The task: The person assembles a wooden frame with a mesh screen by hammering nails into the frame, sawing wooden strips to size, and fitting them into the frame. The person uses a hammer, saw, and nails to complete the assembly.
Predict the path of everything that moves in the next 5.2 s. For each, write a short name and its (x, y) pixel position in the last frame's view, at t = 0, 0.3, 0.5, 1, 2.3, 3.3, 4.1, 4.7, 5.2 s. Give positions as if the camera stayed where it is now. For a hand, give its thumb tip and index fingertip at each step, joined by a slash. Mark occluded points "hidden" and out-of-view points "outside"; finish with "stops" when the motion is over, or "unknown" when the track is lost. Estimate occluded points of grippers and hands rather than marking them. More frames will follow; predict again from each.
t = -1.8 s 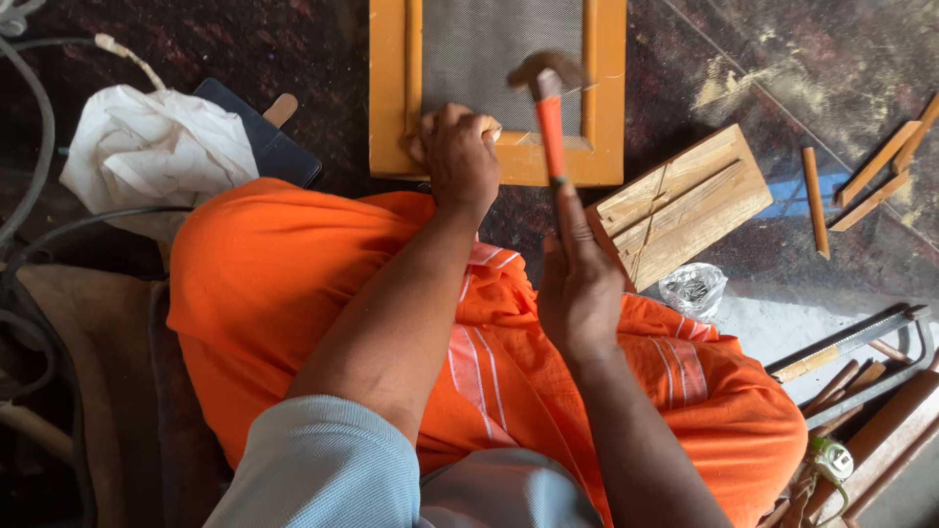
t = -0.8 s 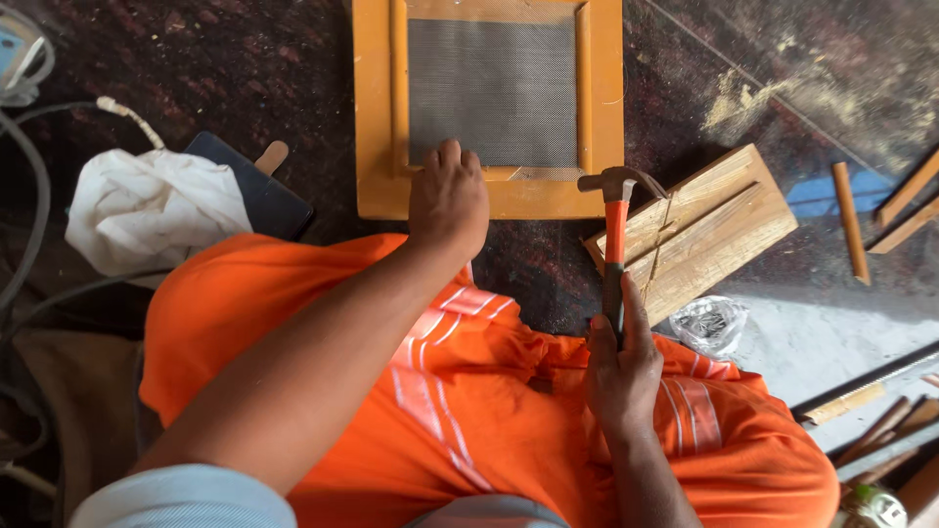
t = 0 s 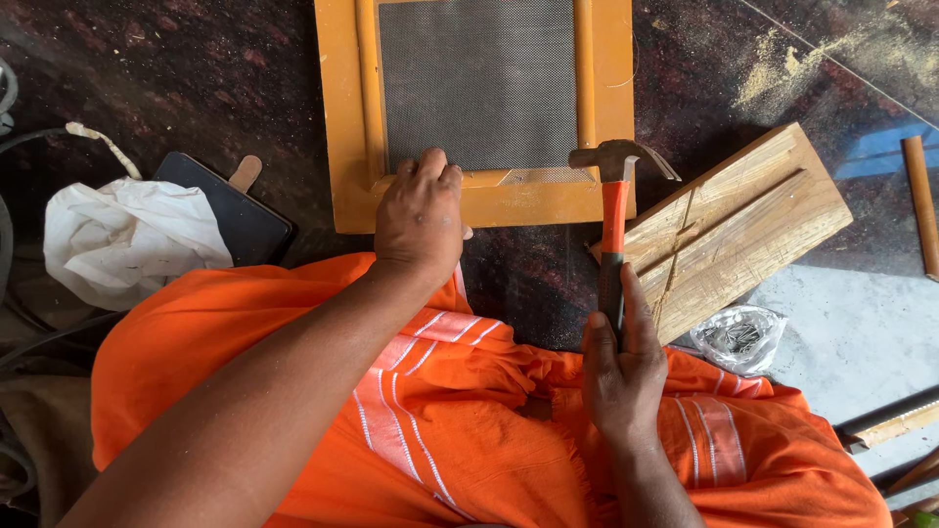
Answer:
claw hammer with orange and black handle: (612, 254) (613, 258) (599, 255) (603, 256) (521, 238) (557, 254) (581, 280) (518, 265) (546, 359)
left hand: (462, 221)/(450, 184) (466, 227)/(453, 181) (470, 227)/(465, 168) (471, 227)/(463, 159) (455, 197)/(454, 165) (441, 187)/(437, 134) (456, 197)/(448, 133) (460, 208)/(450, 145) (476, 231)/(470, 170)
right hand: (597, 317)/(628, 272) (597, 319)/(627, 271) (591, 317)/(618, 270) (590, 317)/(621, 270) (538, 294)/(537, 239) (540, 316)/(541, 275) (577, 344)/(599, 292) (532, 318)/(533, 266) (537, 411)/(550, 359)

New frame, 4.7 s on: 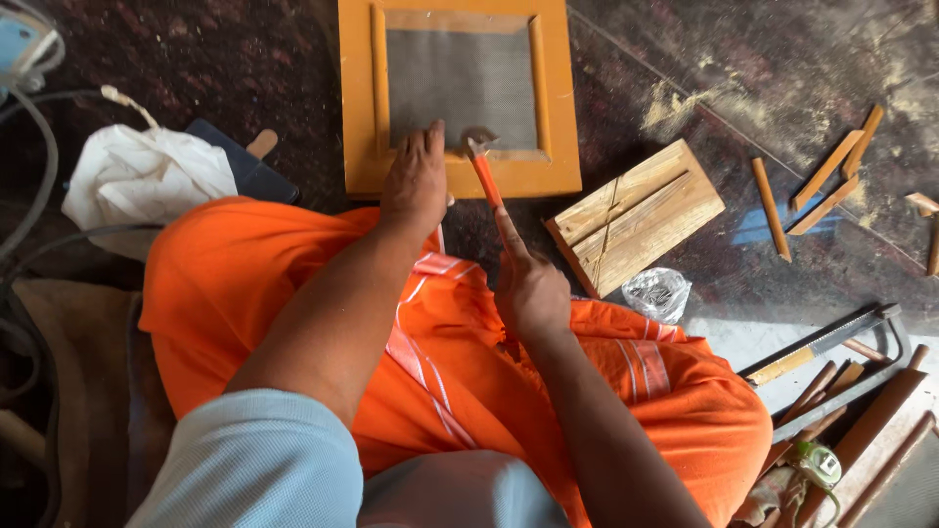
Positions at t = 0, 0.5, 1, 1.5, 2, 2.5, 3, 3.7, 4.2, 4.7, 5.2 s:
claw hammer with orange and black handle: (497, 208) (520, 294) (516, 316) stops
yellow wooden frame with mesh screen: (461, 87) (461, 87) (461, 87) (461, 87) (461, 87) (461, 87) (461, 87) (461, 87) (472, 70) (502, 96) (502, 96)
thin wooden beading strip: (770, 208) (770, 208) (770, 208) (770, 208) (770, 208) (767, 215) (737, 230) (660, 215) (637, 224) (618, 228) (544, 241)
left hand: (444, 183)/(438, 126) (458, 200)/(454, 145) (489, 280)/(487, 272) (499, 321)/(496, 319) (493, 323)/(492, 322) (490, 323)/(489, 324) (497, 289)/(498, 283) (516, 215)/(503, 141) (483, 193)/(494, 150) (524, 216)/(516, 172) (561, 191)/(571, 199)
right hand: (510, 255)/(510, 208) (516, 334)/(524, 299) (597, 269)/(599, 273) (622, 248)/(627, 247) (772, 246)/(809, 239) (755, 250)/(769, 251) (735, 258)/(733, 259) (698, 272)/(693, 254) (692, 268)/(683, 258) (677, 269)/(670, 259) (628, 272)/(612, 277)

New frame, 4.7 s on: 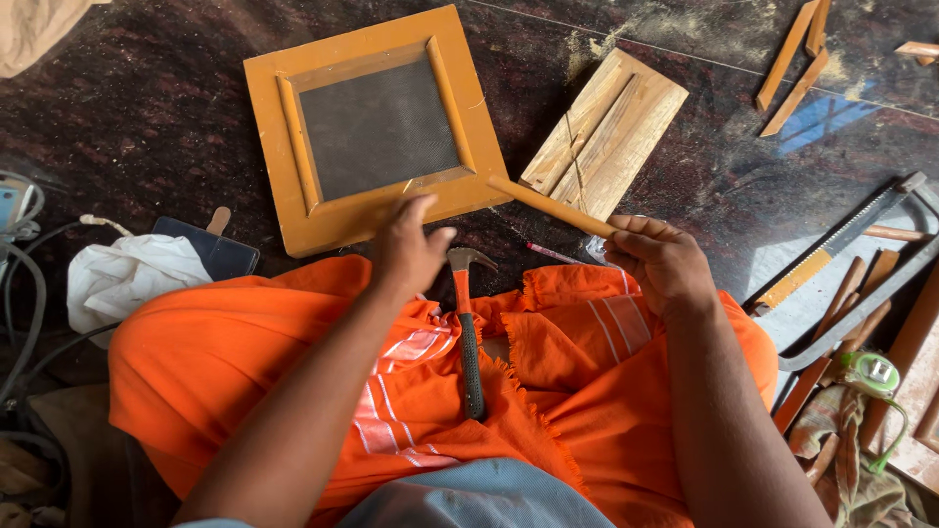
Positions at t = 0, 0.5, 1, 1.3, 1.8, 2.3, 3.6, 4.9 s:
yellow wooden frame with mesh screen: (377, 128) (377, 128) (377, 128) (377, 128) (377, 128) (377, 128) (364, 139) (358, 155)
thin wooden beading strip: (558, 208) (478, 247) (459, 268) (468, 261) (475, 261) (481, 261) (455, 218) (401, 206)
left hand: (452, 229)/(432, 192) (463, 199)/(481, 201) (445, 211)/(468, 222) (455, 226)/(466, 216) (458, 228)/(461, 221) (459, 225)/(462, 222) (476, 236)/(479, 217) (391, 233)/(386, 218)
right hand: (623, 230)/(615, 222) (566, 251)/(555, 260) (576, 234)/(571, 246) (570, 235)/(567, 246) (555, 248)/(556, 257) (512, 291)/(502, 294) (526, 195)/(522, 188) (488, 221)/(487, 199)

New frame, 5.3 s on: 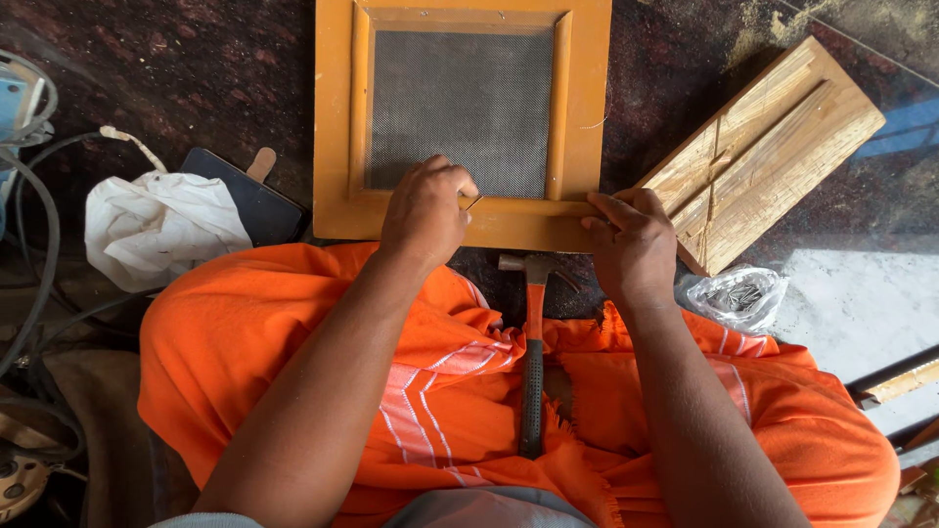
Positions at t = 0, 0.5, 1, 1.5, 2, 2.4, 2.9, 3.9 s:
left hand: (465, 212)/(470, 193) (476, 208)/(469, 204) (471, 213)/(470, 201) (453, 211)/(481, 193) (470, 210)/(471, 199) (463, 205)/(467, 207) (473, 192)/(473, 198) (461, 210)/(464, 194)
right hand: (593, 221)/(595, 196) (593, 219)/(597, 194) (583, 222)/(590, 193) (582, 221)/(589, 195) (579, 221)/(588, 198) (576, 224)/(585, 198) (570, 223)/(582, 196) (642, 293)/(643, 288)

